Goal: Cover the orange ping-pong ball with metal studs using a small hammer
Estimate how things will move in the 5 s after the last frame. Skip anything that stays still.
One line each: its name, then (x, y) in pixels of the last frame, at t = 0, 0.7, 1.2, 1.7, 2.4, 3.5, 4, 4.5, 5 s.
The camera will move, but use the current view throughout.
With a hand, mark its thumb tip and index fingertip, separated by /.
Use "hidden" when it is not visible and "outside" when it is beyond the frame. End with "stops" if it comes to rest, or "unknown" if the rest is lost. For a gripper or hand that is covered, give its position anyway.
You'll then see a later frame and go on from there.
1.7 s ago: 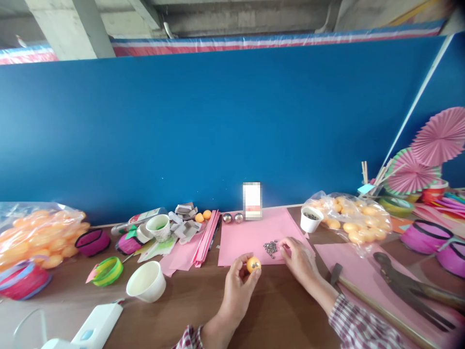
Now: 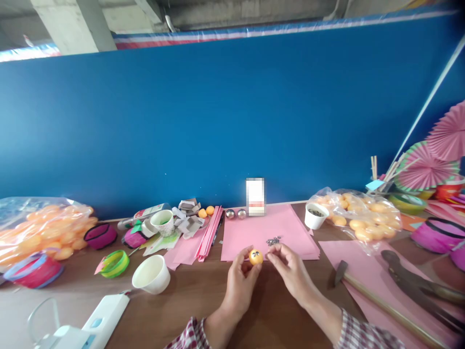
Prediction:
small metal stud: (266, 255) (261, 260) (260, 261) stops
right hand: (270, 253)/(270, 255) (263, 262)/(264, 267) (262, 261)/(263, 267) (263, 262)/(264, 268) stops

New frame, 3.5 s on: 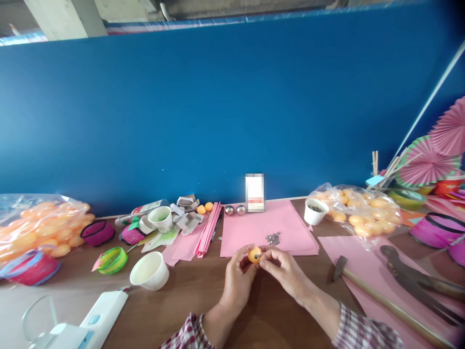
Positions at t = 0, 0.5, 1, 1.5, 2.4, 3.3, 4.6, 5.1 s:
left hand: (260, 263)/(254, 247) (260, 263)/(255, 249) (261, 264)/(258, 250) (261, 264)/(258, 251) (261, 266)/(259, 249) (261, 265)/(255, 245) (256, 254)/(253, 252) (266, 264)/(256, 257)
right hand: (261, 260)/(264, 265) (262, 260)/(265, 264) (263, 260)/(265, 263) (262, 261)/(264, 263) (262, 262)/(259, 253) (263, 257)/(260, 250) (261, 265)/(259, 250) (262, 264)/(266, 256)

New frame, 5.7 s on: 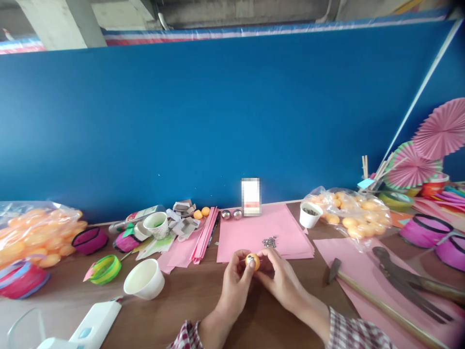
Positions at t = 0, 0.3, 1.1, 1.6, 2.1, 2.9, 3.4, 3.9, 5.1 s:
small metal stud: hidden hidden (277, 244) (261, 256) (259, 258) stops
right hand: (260, 269)/(257, 258) (282, 243)/(276, 241) (280, 245)/(278, 247) (263, 258)/(263, 262) (262, 258)/(262, 260) (259, 262)/(261, 266) stops

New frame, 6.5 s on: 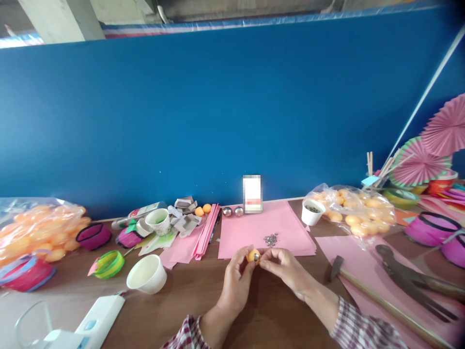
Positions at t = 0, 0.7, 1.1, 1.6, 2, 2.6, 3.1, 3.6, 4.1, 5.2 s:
right hand: (261, 261)/(263, 264) (261, 262)/(264, 264) (261, 262)/(265, 263) (260, 260)/(264, 261) (259, 260)/(261, 260) (258, 263)/(256, 252) (258, 266)/(255, 253) (260, 265)/(255, 248) (259, 267)/(252, 254) (261, 266)/(255, 245)

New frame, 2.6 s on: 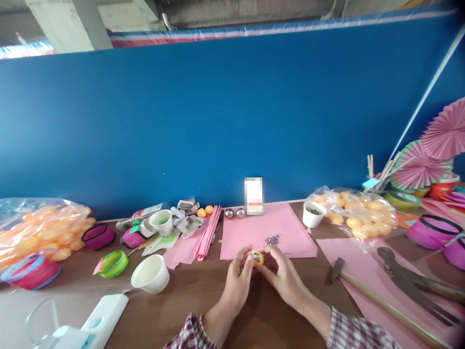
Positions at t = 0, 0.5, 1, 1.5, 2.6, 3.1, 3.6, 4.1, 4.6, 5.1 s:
orange ping-pong ball with metal studs: (257, 258) (256, 259) (256, 257) (256, 260) (254, 258) (255, 259) (253, 259) (243, 247) stops
small hammer with light wooden handle: (376, 302) (376, 302) (376, 302) (376, 302) (376, 302) (369, 293) (364, 289) (298, 275) (276, 264) (276, 267)
left hand: (253, 255)/(254, 247) (256, 257)/(255, 252) (254, 256)/(255, 253) (257, 259)/(254, 252) (255, 256)/(253, 249) (254, 254)/(255, 250) (262, 264)/(254, 250) (249, 251)/(241, 236) (246, 250)/(241, 240) (245, 249)/(240, 239)
right hand: (259, 263)/(258, 253) (259, 266)/(256, 254) (262, 266)/(257, 249) (261, 267)/(254, 255) (262, 267)/(257, 246) (364, 297)/(357, 279) (370, 289)/(364, 289) (290, 248)/(282, 252) (277, 268)/(272, 257) (278, 269)/(269, 259)

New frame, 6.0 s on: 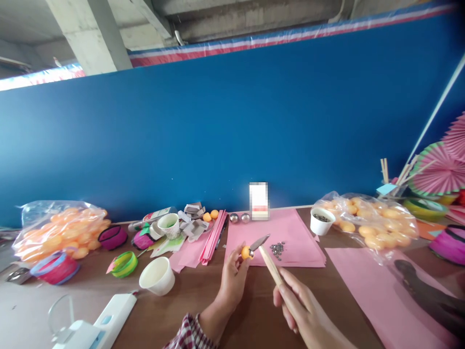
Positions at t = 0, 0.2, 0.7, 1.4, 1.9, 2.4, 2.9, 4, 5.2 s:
small hammer with light wooden handle: (278, 278) (276, 280) (279, 278) (278, 282) (279, 278) (278, 279) (276, 279) (328, 255) (355, 272)
left hand: (251, 257)/(245, 243) (250, 255)/(245, 243) (249, 255)/(245, 246) (250, 257)/(245, 245) (248, 255)/(245, 246) (251, 259)/(245, 245) (247, 254)/(244, 245) (250, 257)/(249, 251) (255, 263)/(252, 249)
right hand: (279, 281)/(270, 276) (277, 281)/(271, 280) (279, 282)/(270, 279) (278, 282)/(271, 276) (278, 281)/(272, 284) (277, 281)/(271, 278) (278, 281)/(271, 279) (327, 256)/(318, 242) (286, 256)/(281, 258)

